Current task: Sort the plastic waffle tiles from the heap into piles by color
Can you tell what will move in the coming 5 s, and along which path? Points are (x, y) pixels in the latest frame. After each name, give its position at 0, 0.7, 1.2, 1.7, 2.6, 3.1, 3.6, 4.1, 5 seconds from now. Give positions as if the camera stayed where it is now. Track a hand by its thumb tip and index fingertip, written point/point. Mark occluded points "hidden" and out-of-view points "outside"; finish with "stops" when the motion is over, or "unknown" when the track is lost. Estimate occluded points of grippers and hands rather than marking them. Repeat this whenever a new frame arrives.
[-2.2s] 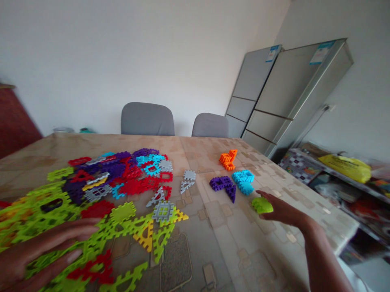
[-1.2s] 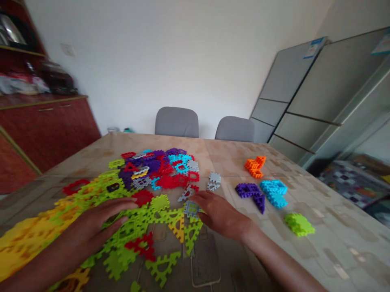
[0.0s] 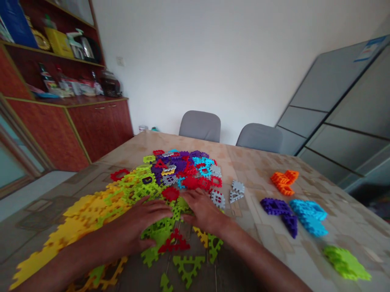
solid green square tile: (183, 202) (219, 218) (222, 222) (229, 220) (228, 218) (225, 217) (226, 218) (223, 221) (244, 250)
left hand: (154, 240)/(174, 217) (160, 226)/(176, 217) (143, 243)/(160, 225) (146, 237)/(163, 216) unknown
right hand: (183, 216)/(179, 197) (226, 210)/(227, 210) (225, 239)/(215, 216) (233, 227)/(224, 211) (237, 229)/(222, 209) (232, 229)/(220, 208) (229, 230)/(219, 208) (231, 237)/(216, 213) (253, 261)/(233, 231)

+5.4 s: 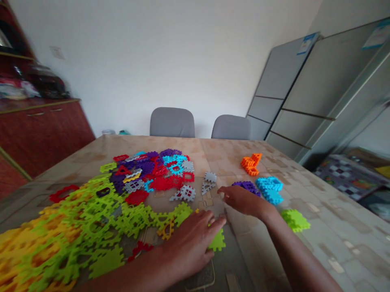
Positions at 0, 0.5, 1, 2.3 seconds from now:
solid green square tile: (183, 214) (183, 219) (181, 225) (213, 234)
left hand: (209, 253)/(226, 223) (173, 257)/(178, 257) (154, 257)/(167, 254) (174, 219)/(186, 198)
right hand: (225, 198)/(217, 199) (196, 214)/(190, 214) (183, 246)/(173, 219) (221, 248)/(210, 208)

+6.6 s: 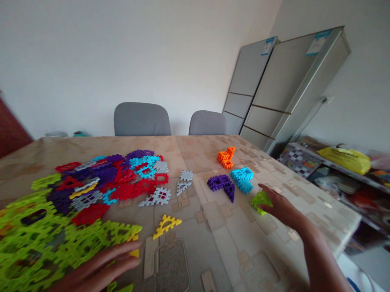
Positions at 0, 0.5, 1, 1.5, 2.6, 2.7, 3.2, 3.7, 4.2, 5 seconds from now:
green square frame tile: hidden hidden hidden hidden (162, 272) (161, 272) (174, 252) (171, 258) (183, 242) (164, 268)
green square frame tile: hidden hidden hidden (42, 247) outside outside outside (140, 285) outside outside

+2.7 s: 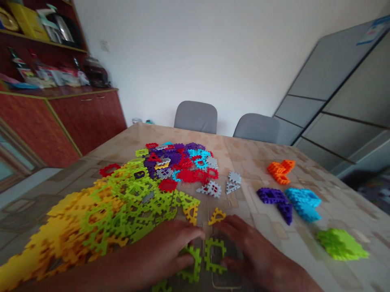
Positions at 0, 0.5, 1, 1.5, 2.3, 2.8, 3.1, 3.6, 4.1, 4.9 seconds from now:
green square frame tile: (215, 255) (223, 243) (222, 248) (232, 239) (219, 253) (234, 226) (243, 217) (218, 251) (222, 250) (226, 243)
green square frame tile: (190, 264) (193, 261) (200, 256) (211, 270) (208, 273) (210, 272) (214, 269) (211, 254) hidden hidden
left hand: (183, 259)/(202, 246) (190, 284)/(208, 266) (187, 282)/(211, 235) outside/(223, 256) (178, 250)/(200, 229) (191, 266)/(228, 273) (208, 291)/(223, 268) (174, 231)/(191, 222) (165, 252)/(198, 240) (172, 204)/(181, 196)
right hand: (225, 265)/(210, 229) (223, 260)/(219, 230) (228, 274)/(216, 232) (235, 256)/(227, 228) (220, 281)/(217, 244) (234, 239)/(234, 221) (242, 226)/(244, 212) (217, 274)/(219, 245) (226, 273)/(218, 241) (228, 267)/(222, 234)

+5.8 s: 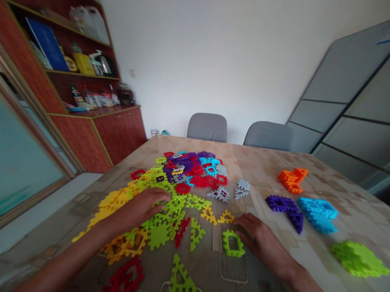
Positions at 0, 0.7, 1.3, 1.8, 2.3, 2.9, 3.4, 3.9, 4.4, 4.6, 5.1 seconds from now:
solid green square tile: (158, 235) (158, 235) (158, 235) (161, 240) (207, 261) (212, 255) stops
green square frame tile: (160, 179) (160, 179) (160, 179) (160, 179) (160, 179) (160, 179) (160, 179) (160, 179) (158, 178) (160, 176) (163, 171)
left hand: (165, 203)/(172, 202) (152, 249)/(170, 224) (152, 244)/(167, 224) (151, 249)/(171, 228) (200, 284)/(213, 249) (192, 217)/(201, 199) (190, 199)/(199, 190) (166, 179)/(170, 175) (161, 180)/(162, 175) (164, 180)/(166, 174) (167, 170)/(165, 174)
right hand: (237, 229)/(232, 231) (238, 230)/(233, 232) (243, 225)/(238, 229) (238, 240)/(230, 229) (243, 261)/(227, 235) (243, 254)/(232, 227) (245, 230)/(239, 227) (244, 230)/(236, 226) stops

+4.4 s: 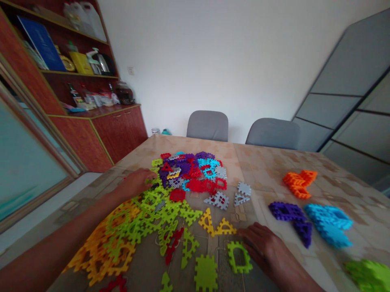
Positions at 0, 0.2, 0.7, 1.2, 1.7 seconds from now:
green square frame tile: (239, 257) (239, 257) (239, 257) (241, 255) (249, 260)
green square frame tile: (152, 182) (155, 180) (157, 175) (209, 245) (237, 253)
left hand: (155, 184)/(157, 178) (159, 184)/(160, 178) (161, 175)/(159, 178) (205, 226)/(208, 236) (237, 233)/(241, 244)
right hand: (242, 242)/(234, 239) (241, 242)/(234, 241) (241, 242)/(233, 241) (237, 258)/(227, 236) (243, 286)/(231, 240)

